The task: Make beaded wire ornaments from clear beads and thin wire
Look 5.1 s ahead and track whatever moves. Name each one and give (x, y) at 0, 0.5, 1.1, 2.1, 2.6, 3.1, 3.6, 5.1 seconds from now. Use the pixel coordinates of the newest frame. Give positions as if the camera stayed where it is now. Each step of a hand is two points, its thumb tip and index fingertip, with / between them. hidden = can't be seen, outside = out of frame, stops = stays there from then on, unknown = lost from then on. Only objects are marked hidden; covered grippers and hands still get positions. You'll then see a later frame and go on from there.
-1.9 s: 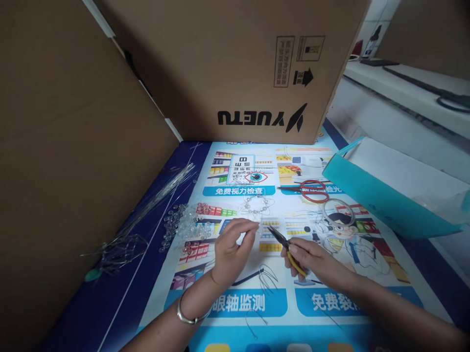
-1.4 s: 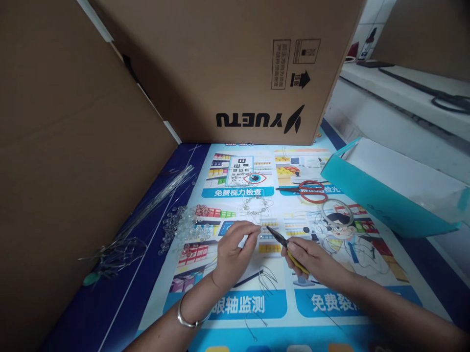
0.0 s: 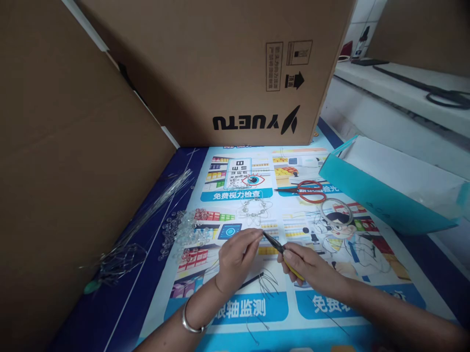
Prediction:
yellow-handled needle-nose pliers: (281, 248) (282, 249) (281, 254) (281, 251) (281, 254) (283, 249) (279, 256) (279, 260)
short thin wire piece: (262, 232) (263, 233) (262, 238) (263, 233) (262, 238) (264, 232) (259, 237) (258, 241)
left hand: (257, 242)/(263, 233) (257, 243)/(264, 235) (254, 239)/(259, 234) (256, 243)/(262, 234) (256, 238)/(260, 235) (255, 233)/(262, 232) stops
right hand: (286, 252)/(281, 264) (286, 254)/(290, 270) (283, 260)/(287, 269) (286, 257)/(289, 271) (283, 261)/(286, 269) (287, 255)/(289, 267) (285, 262)/(281, 274) (283, 263)/(282, 276)

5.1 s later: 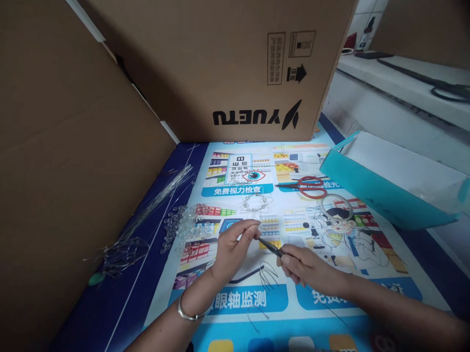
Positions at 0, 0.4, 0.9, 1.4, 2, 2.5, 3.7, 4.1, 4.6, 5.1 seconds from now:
yellow-handled needle-nose pliers: (279, 253) (288, 239) (285, 243) (286, 242) (286, 244) (286, 243) (290, 235) (289, 235) (288, 238) (289, 240)
left hand: (254, 229)/(259, 224) (259, 227)/(264, 230) (258, 226)/(260, 235) (259, 226)/(262, 237) (260, 225)/(264, 234) (259, 226)/(263, 232) (262, 255)/(260, 249) (260, 264)/(261, 266) (261, 269)/(262, 273) (267, 285)/(264, 281)
right hand: (283, 256)/(283, 268) (290, 248)/(290, 246) (288, 254)/(287, 241) (288, 252)/(289, 241) (287, 252)/(288, 243) (286, 249)/(289, 245) (291, 243)/(289, 236) (291, 244)/(288, 236) (290, 246)/(288, 237) (290, 248)/(287, 238)

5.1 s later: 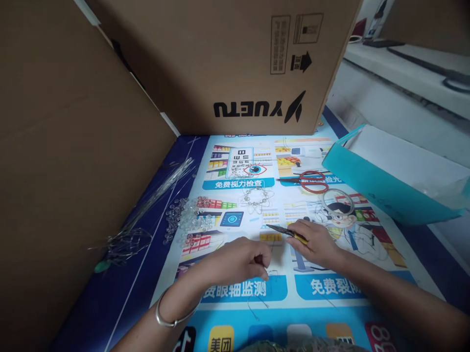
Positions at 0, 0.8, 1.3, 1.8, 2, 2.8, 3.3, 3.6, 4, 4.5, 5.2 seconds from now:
short thin wire piece: (270, 256) (265, 238) (262, 231) (263, 234) (265, 237) (265, 223) (265, 233) (265, 236) (266, 238) stops
left hand: (267, 275)/(265, 271) (258, 242)/(265, 247) (256, 230)/(260, 235) (260, 230)/(261, 233) (261, 234)/(264, 237) (259, 220)/(266, 224) (261, 219)/(264, 230) (263, 222)/(264, 234) stops
right hand: (290, 240)/(288, 231) (290, 244)/(287, 234) (291, 242)/(288, 232) (292, 241)/(292, 228) (292, 244)/(291, 230) (292, 238)/(291, 222) (293, 240)/(290, 227) (296, 237)/(290, 229) (299, 233)/(291, 230) (301, 233)/(291, 231) (296, 237)/(291, 233)

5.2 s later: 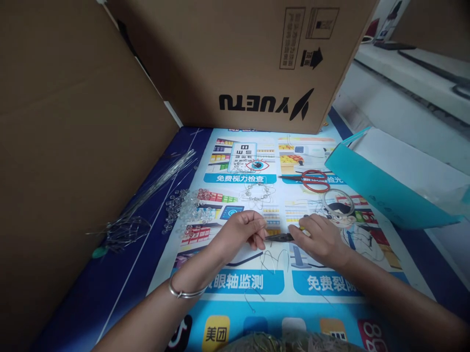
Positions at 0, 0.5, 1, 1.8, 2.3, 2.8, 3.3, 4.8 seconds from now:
short thin wire piece: (266, 235) (266, 233) (269, 236) (263, 225) (262, 228) (263, 234) stops
left hand: (266, 220)/(264, 229) (265, 222)/(266, 229) (268, 231)/(270, 237) (263, 220)/(268, 222) (260, 215)/(261, 223) (267, 220)/(265, 230) (267, 223)/(265, 234) (264, 221)/(268, 226)
right hand: (296, 234)/(292, 229) (291, 241)/(292, 233) (289, 248)/(287, 241) (291, 240)/(288, 235) (291, 239)/(289, 225) (289, 243)/(286, 229) (292, 237)/(286, 231) (285, 247)/(285, 237)

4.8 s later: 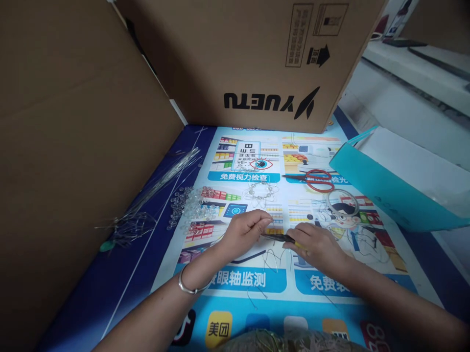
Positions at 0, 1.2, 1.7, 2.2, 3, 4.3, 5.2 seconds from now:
yellow-handled needle-nose pliers: (286, 239) (296, 226) (295, 222) (294, 222) (293, 223) (294, 223) (292, 229)
short thin wire piece: (267, 230) (264, 219) hidden hidden hidden hidden hidden
left hand: (268, 220)/(272, 224) (263, 221)/(264, 221) (259, 234)/(259, 227) (265, 249)/(271, 247) (264, 229)/(262, 229) (270, 216)/(271, 215) (267, 213)/(271, 222)
right hand: (288, 246)/(288, 236) (293, 233)/(292, 224) (294, 229)/(293, 219) (294, 230)/(292, 219) (295, 230)/(294, 219) (299, 229)/(297, 218) (305, 228)/(296, 222)

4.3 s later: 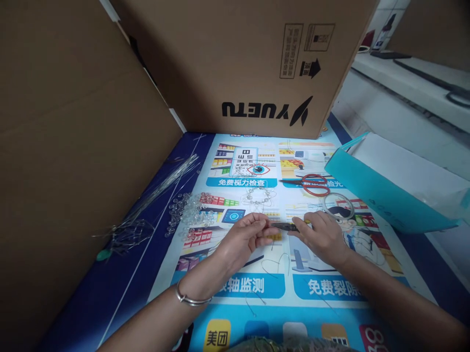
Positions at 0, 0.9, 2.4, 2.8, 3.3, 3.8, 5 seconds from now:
yellow-handled needle-nose pliers: (291, 227) (289, 233) (289, 236) stops
short thin wire piece: (269, 224) (268, 230) (267, 233) stops
left hand: (267, 221)/(268, 220) (264, 218)/(268, 226) (264, 221)/(268, 231) (265, 223)/(269, 233) stops
right hand: (296, 233)/(294, 222) (301, 232)/(293, 226) (300, 233)/(295, 228) stops

